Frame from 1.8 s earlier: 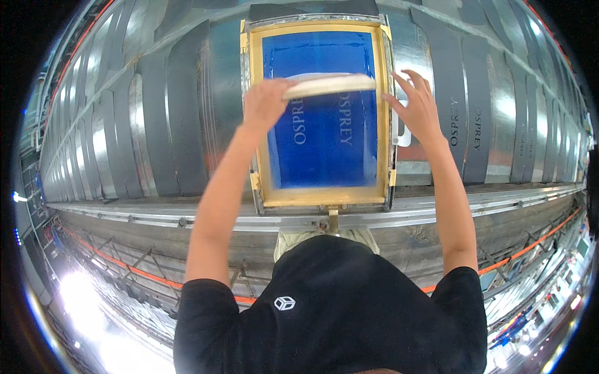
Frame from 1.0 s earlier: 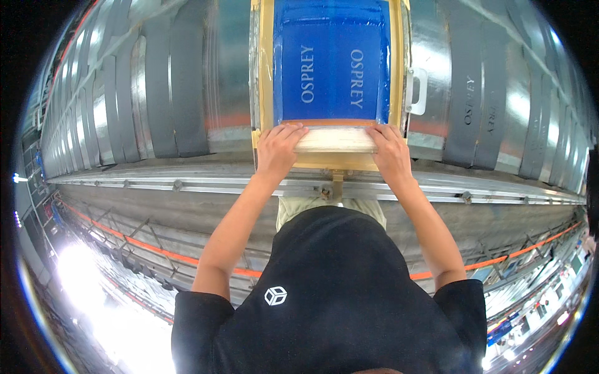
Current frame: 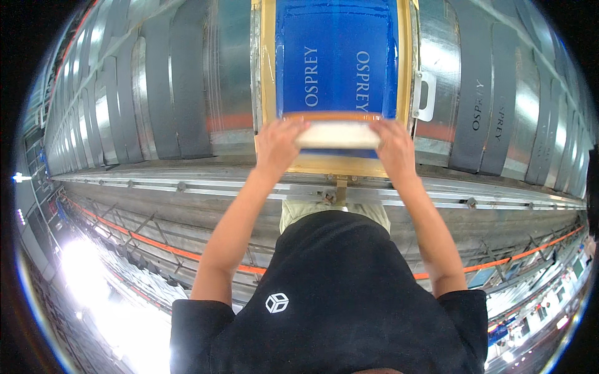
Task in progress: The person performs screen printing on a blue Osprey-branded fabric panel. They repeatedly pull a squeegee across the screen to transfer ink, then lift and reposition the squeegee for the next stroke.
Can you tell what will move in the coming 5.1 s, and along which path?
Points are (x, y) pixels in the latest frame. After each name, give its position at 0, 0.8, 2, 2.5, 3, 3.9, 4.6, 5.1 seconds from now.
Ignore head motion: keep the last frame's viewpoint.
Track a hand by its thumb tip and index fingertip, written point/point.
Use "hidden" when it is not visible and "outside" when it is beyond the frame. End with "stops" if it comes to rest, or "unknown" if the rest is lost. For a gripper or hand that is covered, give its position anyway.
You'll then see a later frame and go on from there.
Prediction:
wooden squeegee with orange blade: (336, 132) (352, 8) (283, 146) (202, 147) (199, 156) (195, 99) (196, 33) (195, 130)
blue Osprey printing screen with yellow frame: (337, 75) (337, 75) (269, 73) (187, 91) (189, 91) (182, 93) stops
left hand: (293, 133)/(308, 122) (314, 10)/(312, 3) (251, 158)/(257, 142) (181, 160)/(183, 148) (176, 163)/(180, 151) (173, 107)/(178, 97) (175, 47)/(177, 38) (170, 133)/(176, 126)
right hand: (380, 138)/(375, 123) (382, 18)/(391, 10) (371, 46)/(372, 43) (252, 60)/(259, 57) (254, 60)/(260, 55) (222, 101)/(216, 88) (213, 31)/(223, 19) (225, 133)/(217, 118)

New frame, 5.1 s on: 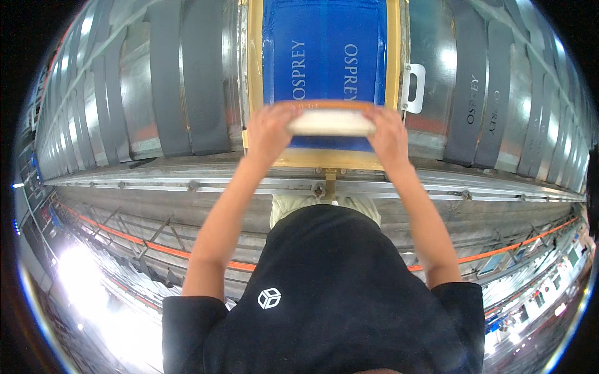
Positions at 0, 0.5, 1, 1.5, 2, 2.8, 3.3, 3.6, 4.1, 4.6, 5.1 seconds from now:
wooden squeegee with orange blade: (330, 120) (335, 18) (334, 24) (331, 135) (311, 141) (205, 158) (201, 106) (196, 37) (203, 115) (198, 43) (205, 59)
blue Osprey printing screen with yellow frame: (325, 69) (325, 69) (325, 69) (325, 69) (302, 62) (194, 87) (186, 84) stops
left hand: (285, 118)/(299, 110) (295, 22)/(299, 14) (297, 29)/(298, 18) (293, 139)/(303, 127) (274, 153)/(281, 135) (181, 171)/(186, 156) (177, 121)/(182, 107) (171, 53)/(175, 42) (177, 122)/(183, 114) (174, 58)/(177, 47) (179, 72)/(182, 62)
right hand: (369, 129)/(367, 112) (370, 28)/(372, 16) (366, 34)/(372, 21) (389, 115)/(398, 98) (403, 43)/(402, 41) (277, 48)/(279, 47) (272, 54)/(281, 48) (211, 38)/(219, 20) (238, 118)/(229, 102) (224, 40)/(225, 29) (230, 58)/(232, 46)

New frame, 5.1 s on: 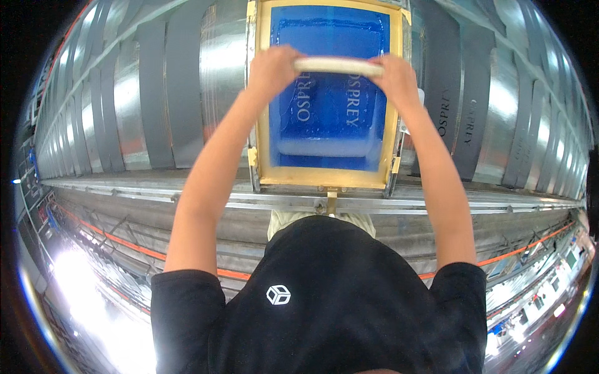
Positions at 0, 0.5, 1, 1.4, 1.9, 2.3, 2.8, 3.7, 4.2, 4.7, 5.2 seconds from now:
wooden squeegee with orange blade: (338, 66) (330, 124) (342, 16) (336, 97) (337, 154) (305, 166) (200, 157) (191, 131) (190, 50) (194, 152) (193, 36)
blue Osprey printing screen with yellow frame: (328, 93) (328, 93) (328, 93) (328, 93) (338, 90) (292, 88) (185, 104) stops
left hand: (297, 70)/(302, 59) (284, 125)/(299, 115) (304, 18)/(300, 8) (294, 97)/(299, 86) (303, 157)/(312, 144) (271, 174)/(276, 159) (183, 170)/(184, 156) (169, 143)/(173, 128) (167, 65)/(172, 55) (170, 157)/(176, 146) (171, 50)/(172, 40)
right hand: (369, 76)/(371, 63) (370, 134)/(366, 116) (370, 24)/(377, 15) (371, 111)/(371, 94) (424, 86)/(430, 79) (407, 63)/(407, 60) (261, 69)/(268, 66) (251, 77)/(261, 67) (213, 52)/(218, 42) (224, 156)/(215, 141) (214, 37)/(222, 25)

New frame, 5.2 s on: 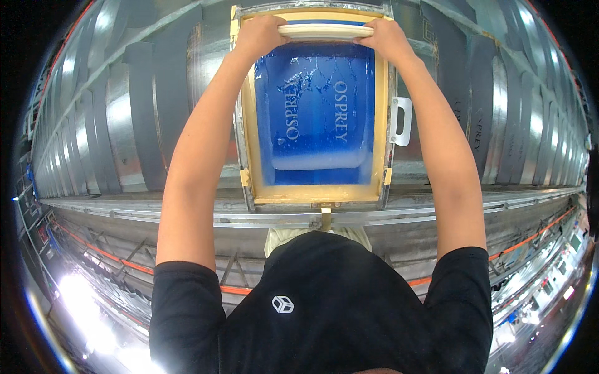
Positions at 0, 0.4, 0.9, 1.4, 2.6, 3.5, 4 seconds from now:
wooden squeegee with orange blade: (325, 32) (323, 104) (323, 104) (325, 36) (272, 178) (194, 191) (187, 142)
blue Osprey printing screen with yellow frame: (316, 107) (316, 107) (316, 107) (316, 107) (253, 112) (180, 127) (176, 126)
left hand: (287, 39)/(286, 27) (283, 108)/(289, 97) (275, 110)/(287, 98) (286, 45)/(281, 35) (239, 194)/(244, 175) (167, 203)/(173, 190) (163, 156)/(168, 140)
right hand: (357, 42)/(361, 32) (361, 114)/(360, 98) (364, 110)/(360, 95) (355, 46)/(363, 36) (353, 74)/(354, 70) (236, 97)/(238, 93) (238, 101)/(243, 90)

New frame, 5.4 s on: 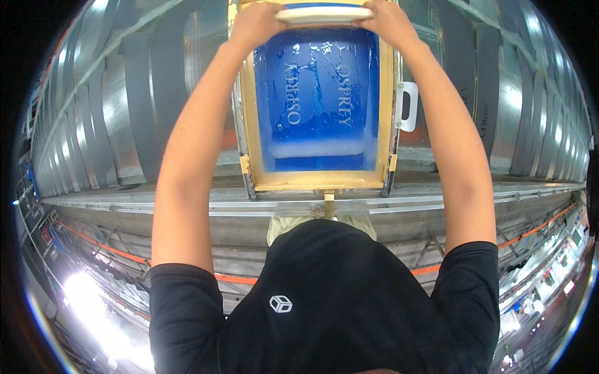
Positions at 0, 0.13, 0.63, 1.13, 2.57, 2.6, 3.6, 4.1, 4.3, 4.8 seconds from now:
wooden squeegee with orange blade: (324, 14) (325, 20) (318, 160) (323, 18) (302, 163) (294, 162) (186, 197) (168, 114) (168, 70) (177, 143)
blue Osprey printing screen with yellow frame: (318, 91) (318, 91) (318, 91) (318, 91) (286, 71) (276, 71) (178, 112) (174, 115) stops
left hand: (285, 25)/(283, 15) (286, 25)/(281, 16) (277, 164)/(291, 152) (284, 26)/(283, 16) (272, 169)/(272, 161) (264, 169)/(264, 159) (168, 204)/(170, 192) (151, 130)/(152, 115) (145, 90)/(149, 76) (158, 153)/(161, 142)
right hand: (355, 24)/(360, 12) (356, 26)/(365, 17) (358, 165)/(354, 150) (359, 27)/(365, 15) (398, 43)/(397, 36) (388, 41)/(387, 35) (238, 71)/(244, 65) (233, 87)/(241, 72) (180, 77)/(182, 51) (209, 145)/(198, 130)

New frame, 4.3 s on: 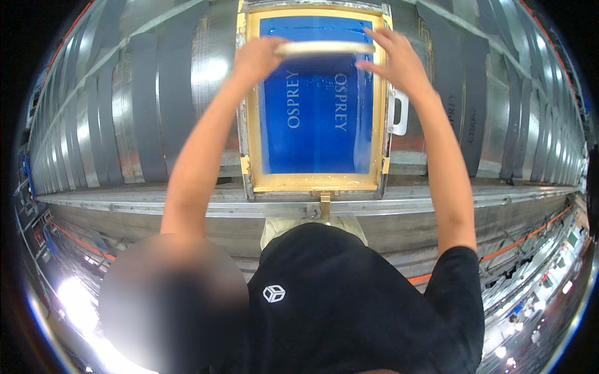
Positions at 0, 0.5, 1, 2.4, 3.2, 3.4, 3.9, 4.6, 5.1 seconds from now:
wooden squeegee with orange blade: (324, 48) (323, 129) (324, 48) (321, 20) (326, 158) (335, 155) (258, 163) (192, 173) (197, 164)
blue Osprey printing screen with yellow frame: (316, 97) (316, 97) (316, 97) (316, 97) (317, 97) (327, 85) (242, 95) (190, 115) (193, 106)
left hand: (280, 58)/(290, 44) (285, 137)/(298, 124) (285, 57)/(292, 43) (287, 26)/(280, 17) (288, 169)/(298, 158) (297, 160)/(306, 148) (227, 178)/(230, 165) (171, 191)/(174, 175) (173, 175)/(178, 162)
right hand: (364, 62)/(369, 39) (363, 138)/(357, 121) (358, 58)/(357, 45) (352, 28)/(359, 17) (380, 125)/(386, 114) (405, 75)/(404, 72) (333, 57)/(335, 49) (256, 78)/(260, 73) (258, 79)/(265, 75)

